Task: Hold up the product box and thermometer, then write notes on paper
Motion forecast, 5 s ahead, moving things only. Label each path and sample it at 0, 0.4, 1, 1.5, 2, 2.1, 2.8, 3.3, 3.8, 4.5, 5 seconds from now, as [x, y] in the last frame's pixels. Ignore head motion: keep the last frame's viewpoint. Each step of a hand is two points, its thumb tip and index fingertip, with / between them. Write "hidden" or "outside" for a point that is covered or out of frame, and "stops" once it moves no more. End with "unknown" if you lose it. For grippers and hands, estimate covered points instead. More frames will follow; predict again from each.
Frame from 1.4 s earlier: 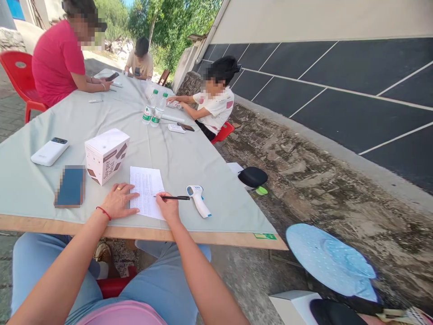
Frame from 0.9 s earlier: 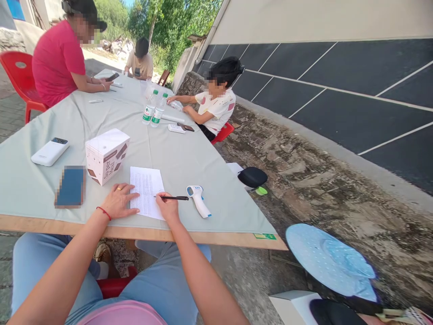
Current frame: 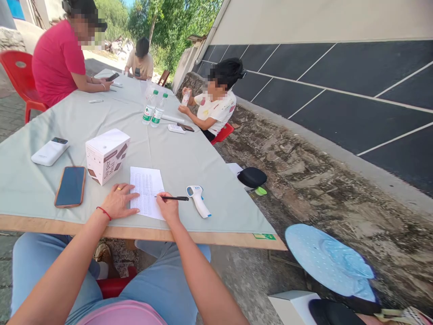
white and brown product box: [108, 155] [108, 155] [105, 156] [136, 172] [137, 172] [137, 172] [137, 172] [137, 172] [112, 156] [112, 153] [112, 153]
white infrared thermometer: [198, 199] [198, 199] [196, 196] [168, 193] [150, 181] [150, 179] [151, 181] [152, 180] [165, 190] [191, 192] [198, 199]
black pen: [173, 198] [176, 205] [169, 211] [169, 211] [169, 211] [169, 211] [169, 211] [169, 211] [169, 211] [169, 211] [179, 191]
left hand: [138, 211]/[139, 196] [133, 194]/[130, 183] [111, 176]/[90, 163] [123, 181]/[121, 171] [128, 183]/[125, 171] [128, 183]/[125, 171] [128, 183]/[124, 172] [129, 185]/[125, 173] [114, 179]/[94, 164] [130, 191]/[130, 184] [138, 207]/[139, 193]
right hand: [158, 196]/[157, 198] [168, 192]/[164, 188] [191, 201]/[199, 200] [164, 198]/[157, 197] [144, 183]/[142, 185] [143, 183]/[142, 184] [144, 183]/[142, 183] [144, 184]/[144, 187] [157, 196]/[157, 199] [187, 199]/[194, 192] [165, 197]/[166, 188]

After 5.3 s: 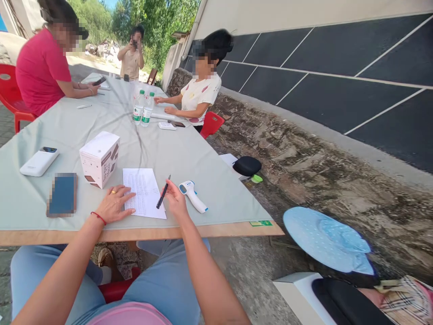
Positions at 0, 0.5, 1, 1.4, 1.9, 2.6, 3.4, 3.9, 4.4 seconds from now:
white and brown product box: [100, 159] [100, 159] [100, 159] [100, 159] [100, 159] [100, 159] [100, 159] [100, 160] [92, 156]
black pen: [163, 193] [169, 200] [164, 199] [165, 200] [165, 199] [164, 199] [165, 199] [162, 201] [156, 197]
left hand: [135, 211]/[136, 196] [136, 213]/[137, 200] [135, 214]/[136, 200] [135, 214]/[136, 200] [135, 215]/[136, 200] [135, 215]/[136, 200] [135, 215]/[136, 200] [109, 183]/[88, 174] [93, 173]/[81, 162]
right hand: [166, 191]/[164, 182] [153, 198]/[151, 197] [152, 198]/[149, 199] [152, 198]/[150, 199] [152, 198]/[150, 199] [152, 199]/[151, 200] [153, 198]/[151, 199] [162, 194]/[156, 185] [184, 192]/[192, 191]

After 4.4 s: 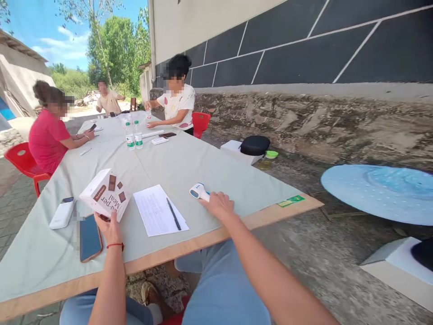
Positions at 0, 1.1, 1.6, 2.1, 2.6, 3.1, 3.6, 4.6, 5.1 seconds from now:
white and brown product box: [106, 195] [128, 198] [128, 197] [129, 198] [127, 197] [116, 196] stops
white infrared thermometer: [202, 193] [141, 204] [140, 203] [143, 203] [146, 202] [162, 200] [199, 194] [208, 200] [208, 200]
black pen: [173, 213] [173, 213] [173, 213] [173, 213] [173, 213] [173, 213] [173, 213] [180, 211] [183, 209]
left hand: [111, 210]/[98, 203] [123, 209]/[122, 203] [124, 209]/[121, 203] [126, 210]/[123, 203] [126, 210]/[121, 203] [119, 210]/[105, 205] [116, 213]/[96, 210] [158, 233]/[161, 223] [156, 233]/[160, 224]
right hand: [200, 200]/[208, 196] [138, 206]/[140, 213] [139, 206]/[141, 214] [140, 207]/[142, 213] [143, 208]/[145, 214] [159, 204]/[161, 210] [203, 201]/[203, 193] unknown

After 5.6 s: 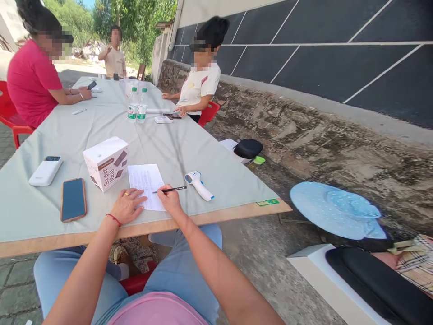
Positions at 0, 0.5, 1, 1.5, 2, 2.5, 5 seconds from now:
black pen: [171, 190] [172, 189] [172, 189] [173, 189] [173, 189] [175, 189] [161, 189]
right hand: [159, 191]/[159, 193] [160, 191]/[159, 193] [160, 191]/[160, 193] [160, 190]/[160, 193] [161, 190]/[161, 192] [162, 190]/[162, 192] [187, 148]/[188, 131]

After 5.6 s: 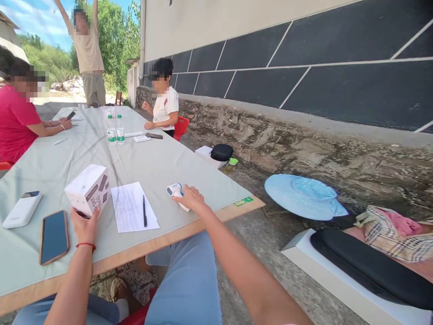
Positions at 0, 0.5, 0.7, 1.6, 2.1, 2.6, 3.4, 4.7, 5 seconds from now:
white and brown product box: [89, 190] [85, 192] [84, 192] [99, 198] stops
white infrared thermometer: [177, 193] [175, 192] [170, 188] [136, 191] [120, 212] [110, 204] [106, 205] stops
left hand: [99, 208]/[80, 204] [96, 207]/[79, 206] [96, 208]/[78, 205] [93, 210]/[88, 204] [94, 209]/[91, 203] stops
right hand: [174, 197]/[182, 189] [176, 199]/[179, 196] [172, 194]/[174, 192] [135, 199]/[135, 196] [121, 218]/[123, 223] [113, 209]/[116, 216] [109, 207]/[110, 210] stops

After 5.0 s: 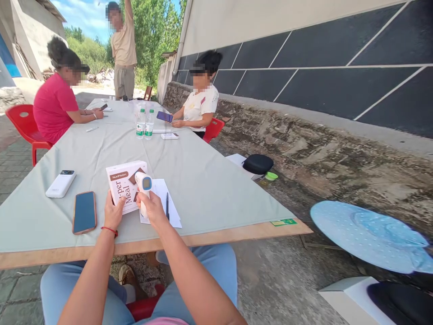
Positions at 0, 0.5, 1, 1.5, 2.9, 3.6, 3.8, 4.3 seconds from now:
white and brown product box: [126, 186] [126, 186] [126, 186] [126, 185] [126, 185] [128, 186] [115, 180] [114, 178]
white infrared thermometer: [143, 188] [144, 189] [143, 189] [144, 189] [145, 189] [185, 194] [194, 194] [205, 195]
left hand: [124, 195]/[119, 189] [124, 195]/[119, 190] [125, 195]/[120, 190] [125, 195]/[119, 189] [125, 195]/[119, 190] [126, 198]/[114, 191] [120, 196]/[105, 190] [123, 196]/[101, 190]
right hand: [138, 193]/[137, 196] [138, 193]/[137, 196] [138, 193]/[139, 201] [139, 194]/[140, 203] [140, 194]/[142, 203] [179, 200]/[179, 206] [188, 199]/[188, 205] [204, 204]/[209, 196]

